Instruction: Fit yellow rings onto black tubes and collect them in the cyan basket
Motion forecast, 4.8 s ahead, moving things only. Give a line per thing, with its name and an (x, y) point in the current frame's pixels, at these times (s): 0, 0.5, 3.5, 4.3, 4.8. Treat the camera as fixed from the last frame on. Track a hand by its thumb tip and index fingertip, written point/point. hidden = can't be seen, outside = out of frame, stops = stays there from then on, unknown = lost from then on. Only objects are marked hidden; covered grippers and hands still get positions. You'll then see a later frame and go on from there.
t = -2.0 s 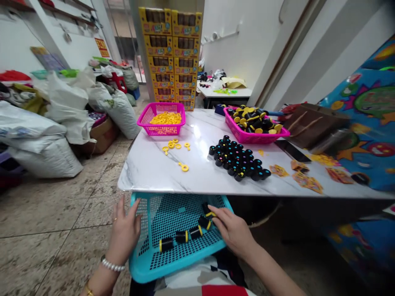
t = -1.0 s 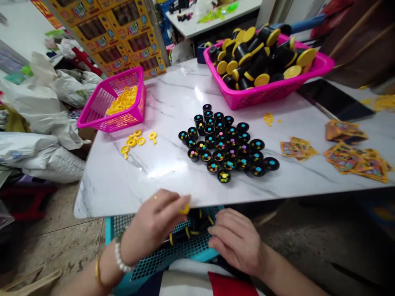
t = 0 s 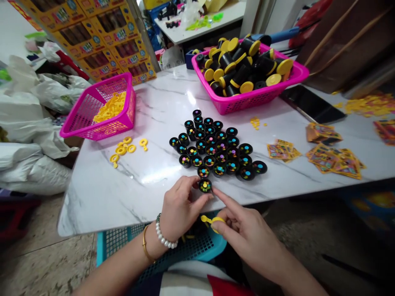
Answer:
yellow ring with tab: (216, 222) (198, 204) (172, 211) (182, 206) (184, 215)
black tube: (206, 187) (174, 199) (173, 217) (177, 212) (180, 219)
left hand: (208, 195)/(202, 181) (175, 205)/(173, 192) (159, 209)/(175, 212) (176, 222)/(178, 211) (182, 221)/(180, 210)
right hand: (218, 220)/(211, 191) (208, 207)/(199, 201) (147, 205)/(155, 200) (174, 204)/(179, 203) (172, 217)/(173, 201)

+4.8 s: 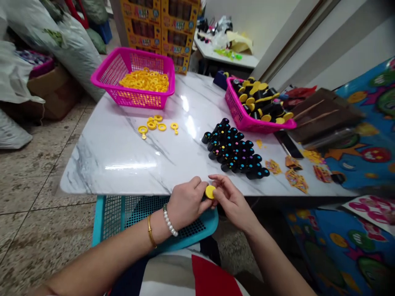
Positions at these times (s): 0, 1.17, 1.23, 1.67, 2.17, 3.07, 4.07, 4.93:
yellow ring with tab: (143, 130) (142, 132) (142, 135) (175, 159) (221, 192) (221, 184) (215, 180) (215, 177)
black tube: hidden hidden hidden hidden (230, 162) (213, 179) (209, 180) (209, 179)
left hand: (213, 195)/(207, 189) (137, 131)/(137, 133) (135, 138)/(139, 138) unknown

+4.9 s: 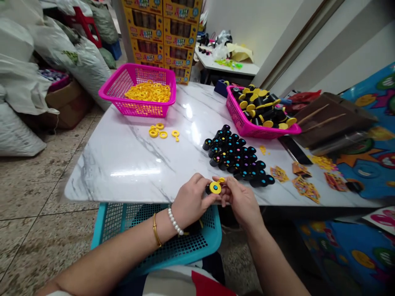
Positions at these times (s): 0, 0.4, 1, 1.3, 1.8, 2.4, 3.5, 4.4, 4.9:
yellow ring with tab: (215, 187) (216, 192) (200, 224) (201, 225) (202, 220) stops
black tube: (209, 189) (211, 193) (194, 229) (194, 228) stops
yellow ring with tab: (154, 132) (154, 132) (154, 132) (157, 143) (205, 183) (219, 199) (201, 184) (202, 185) (199, 194)
black tube: (214, 161) (214, 161) (214, 161) (214, 161) (214, 161) (211, 165) (195, 184) (197, 189) (194, 200)
left hand: (218, 196)/(214, 187) (216, 195)/(216, 191) (154, 138)/(151, 129) (157, 147)/(156, 148) (205, 180)/(200, 188) (213, 171)/(212, 165) (200, 180)/(198, 186) (203, 192)/(200, 189) (206, 215)/(188, 211)
right hand: (224, 178)/(214, 184) (212, 186)/(214, 181) (202, 223)/(195, 226) (205, 225)/(197, 222) (211, 183)/(206, 181) (222, 195)/(220, 196) (198, 174)/(201, 180) (194, 184)/(197, 180) (197, 200)/(194, 194)

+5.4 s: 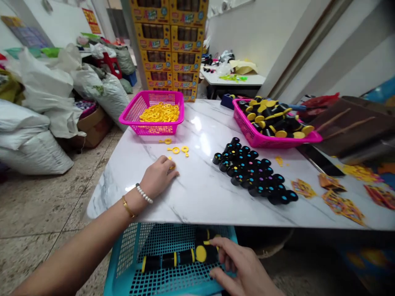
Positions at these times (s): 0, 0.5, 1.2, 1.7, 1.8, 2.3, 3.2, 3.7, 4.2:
yellow ring with tab: (172, 165) (246, 211) (236, 213) (209, 204) (209, 203) (208, 204) (207, 205) (207, 201) (214, 224)
black tube: (236, 180) (236, 180) (209, 204) (203, 206) (203, 206) (202, 207) (203, 208) (203, 205) (211, 232)
left hand: (179, 173)/(176, 170) (247, 198)/(236, 199) (213, 211)/(211, 199) (212, 212)/(208, 202) (213, 211)/(207, 203) (213, 213)/(205, 201) (214, 212)/(203, 202) (214, 211)/(202, 202) (215, 237)/(208, 225)
right hand: (218, 267)/(211, 246) (250, 211)/(248, 211) (239, 210)/(235, 206) (206, 195)/(204, 195) (205, 195)/(204, 195) (203, 197)/(204, 198) (205, 200)/(204, 194) (201, 200)/(204, 197) (211, 231)/(209, 218)

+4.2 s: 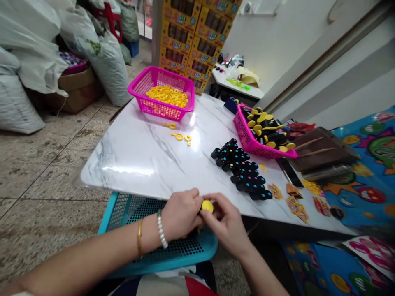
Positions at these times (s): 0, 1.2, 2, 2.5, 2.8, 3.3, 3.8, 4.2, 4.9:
yellow ring with tab: (207, 206) (188, 233) hidden hidden hidden hidden hidden hidden hidden
black tube: (203, 213) (191, 225) hidden hidden hidden hidden hidden hidden hidden
yellow ring with tab: (179, 137) (180, 136) (218, 198) (210, 189) (204, 183) (202, 183) (203, 186) (213, 200) (209, 205)
black tube: (215, 153) (215, 153) (215, 153) (203, 180) (196, 182) (198, 186) (195, 188) (205, 202) (204, 207)
left hand: (207, 217)/(201, 207) (185, 141)/(182, 137) (220, 157)/(220, 143) (203, 185)/(206, 175) (203, 189)/(208, 183) (206, 178)/(206, 186) (204, 193)/(207, 185) (213, 205)/(222, 191) (217, 209)/(215, 199)
right hand: (206, 211)/(205, 201) (192, 239)/(190, 215) (223, 198)/(214, 201) (216, 188)/(212, 180) (207, 179)/(208, 181) (206, 178)/(208, 181) (209, 183)/(208, 177) (224, 185)/(208, 182) (211, 195)/(208, 192)

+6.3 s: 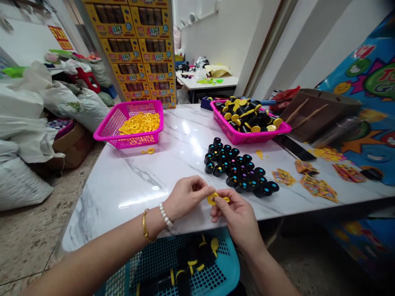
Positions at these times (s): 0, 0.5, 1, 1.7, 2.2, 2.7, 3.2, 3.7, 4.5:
yellow ring with tab: (214, 199) (211, 208) (188, 208) (187, 208) (188, 208) (195, 248) (212, 246) hidden hidden
black tube: (209, 168) (200, 183) (183, 210) (185, 212) (185, 211) (194, 254) (204, 248) hidden hidden
yellow ring with tab: (151, 151) (151, 151) (151, 151) (151, 151) (151, 151) (151, 151) (153, 152) (230, 228) (230, 220)
black tube: (218, 171) (218, 171) (218, 171) (218, 171) (218, 171) (218, 171) (218, 171) (218, 171) (203, 194)
left hand: (214, 186)/(207, 189) (202, 189)/(200, 181) (192, 216)/(194, 207) (192, 216)/(190, 202) (191, 215)/(190, 207) (201, 259)/(199, 233) (155, 154)/(154, 154) (223, 230)/(237, 227) (204, 199)/(204, 191)
right hand: (215, 196)/(213, 195) (214, 207)/(211, 202) (186, 202)/(193, 204) (193, 200)/(194, 200) (184, 207)/(188, 205) (187, 262)/(184, 244) (205, 248)/(195, 240) (224, 234)/(218, 217) (230, 219)/(229, 210)

